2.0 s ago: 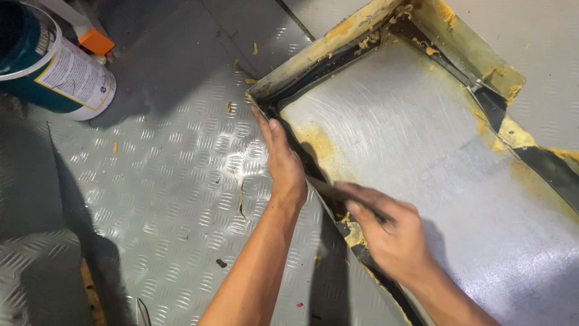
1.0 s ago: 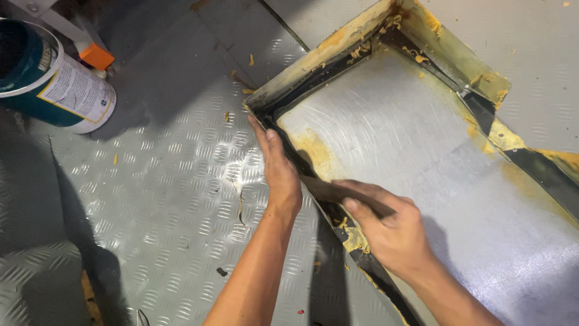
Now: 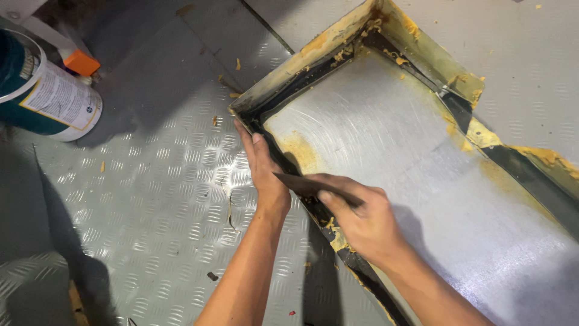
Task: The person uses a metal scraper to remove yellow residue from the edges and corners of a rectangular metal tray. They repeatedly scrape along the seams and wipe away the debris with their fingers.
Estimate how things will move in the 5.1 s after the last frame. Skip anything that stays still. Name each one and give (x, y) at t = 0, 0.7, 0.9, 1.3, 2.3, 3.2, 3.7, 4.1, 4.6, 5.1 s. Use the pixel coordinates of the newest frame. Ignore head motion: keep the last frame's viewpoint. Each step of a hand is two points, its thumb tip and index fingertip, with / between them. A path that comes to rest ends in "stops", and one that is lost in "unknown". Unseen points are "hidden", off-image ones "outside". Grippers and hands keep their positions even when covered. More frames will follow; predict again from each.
rusty flat metal scraper: (315, 189) (326, 199) (315, 199) (385, 207) (374, 211) (312, 179) (308, 187) (315, 187) (318, 188) (311, 206)
left hand: (256, 135)/(239, 119) (256, 134)/(237, 119) (257, 135)/(239, 119) (309, 187)/(266, 137) (278, 161)/(262, 151) (244, 128)/(254, 115) (245, 127)/(255, 118) (242, 128)/(253, 115) (255, 135)/(239, 126) (249, 135)/(234, 126)
right hand: (325, 196)/(317, 180) (331, 203)/(322, 187) (325, 203)/(315, 187) (387, 217)/(384, 198) (372, 223)/(368, 203) (320, 187)/(308, 167) (320, 186)/(309, 164) (327, 189)/(316, 168) (321, 192)/(312, 172) (320, 219)/(306, 197)

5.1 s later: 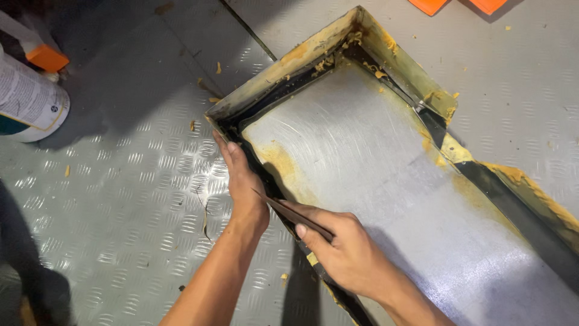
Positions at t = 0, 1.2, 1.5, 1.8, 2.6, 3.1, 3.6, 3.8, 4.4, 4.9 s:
rusty flat metal scraper: (293, 216) (298, 211) (300, 195) (305, 182) (307, 168) (294, 172) (291, 203) (309, 179) (290, 208) (299, 203)
left hand: (231, 142)/(216, 131) (231, 148)/(221, 129) (219, 152)/(238, 128) (220, 153)/(236, 128) (226, 144)/(241, 126) (222, 146)/(237, 132) (252, 145)/(229, 135) (254, 147)/(229, 138) (260, 138)/(233, 128) (259, 155)/(252, 132)
right hand: (301, 230)/(289, 206) (300, 212)/(290, 191) (312, 209)/(303, 190) (308, 192)/(304, 175) (318, 180)/(318, 163) (310, 189)/(307, 170) (313, 220)/(305, 196) (313, 188)/(303, 161) (317, 232)/(310, 211) (324, 225)/(317, 205)

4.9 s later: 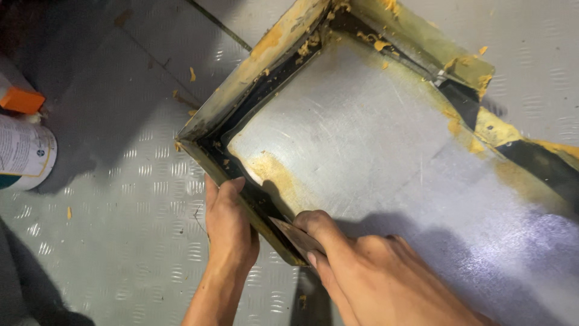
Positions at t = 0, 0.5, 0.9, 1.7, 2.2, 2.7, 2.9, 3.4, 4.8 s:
rusty flat metal scraper: (299, 239) (294, 244) (289, 248) (296, 238) (290, 243) (288, 234) (287, 243) (293, 235) (285, 238)
right hand: (334, 268)/(323, 235) (329, 277)/(303, 234) (321, 267)/(298, 231) (313, 257)/(299, 226) (315, 255)/(305, 236) (287, 243)/(284, 232) (298, 248)/(294, 236) (318, 256)/(317, 243) (309, 252)/(308, 237)

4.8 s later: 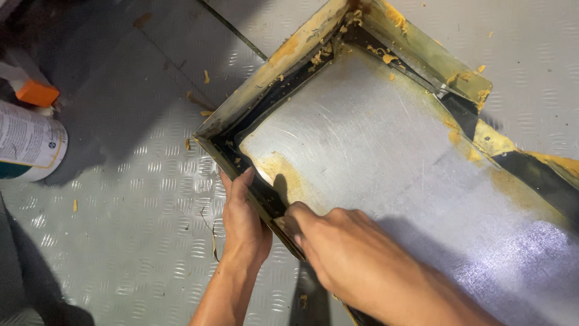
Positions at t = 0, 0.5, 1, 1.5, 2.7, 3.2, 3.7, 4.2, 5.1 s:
rusty flat metal scraper: (289, 227) (293, 216) (300, 249) (297, 239) (297, 224) (292, 232) (334, 206) (369, 198) (367, 204)
left hand: (248, 171)/(239, 147) (249, 173)/(239, 150) (247, 174)/(239, 150) (248, 175)/(236, 151) (250, 175)/(239, 153) (250, 176)/(238, 152) (263, 177)/(213, 156) (291, 235)/(264, 232) (286, 196)/(277, 192)
right hand: (311, 241)/(311, 228) (293, 227)/(296, 213) (325, 265)/(315, 242) (306, 250)/(299, 235) (313, 239)/(313, 227) (297, 240)/(302, 231) (339, 201)/(342, 184) (374, 193)/(376, 185) (371, 202)/(379, 192)

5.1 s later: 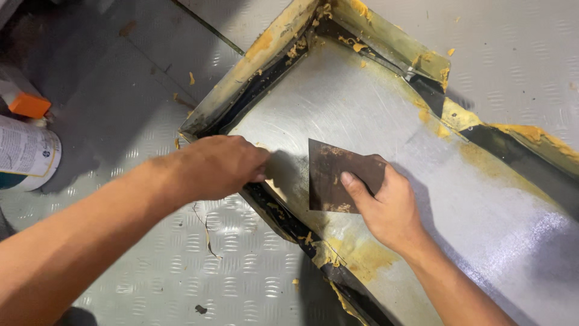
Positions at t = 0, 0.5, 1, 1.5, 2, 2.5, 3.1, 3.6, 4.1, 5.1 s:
left hand: (266, 175)/(258, 174) (266, 214)/(258, 202) (267, 196)/(255, 193) (267, 208)/(261, 199) (265, 152)/(241, 159) (277, 244)/(279, 237) (287, 244)/(293, 233) (292, 252)/(295, 230) (287, 234)/(304, 224) (291, 309)/(320, 260)

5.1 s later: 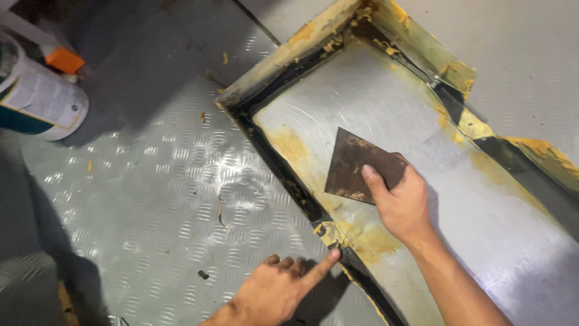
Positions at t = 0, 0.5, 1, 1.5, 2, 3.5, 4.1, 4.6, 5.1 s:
left hand: (295, 285)/(328, 243) (295, 281)/(333, 246) (299, 280)/(335, 248) (301, 276)/(337, 245) (300, 272)/(336, 246) (308, 246)/(323, 228) (324, 239)/(327, 231) (322, 242)/(335, 225) (325, 241)/(333, 225)

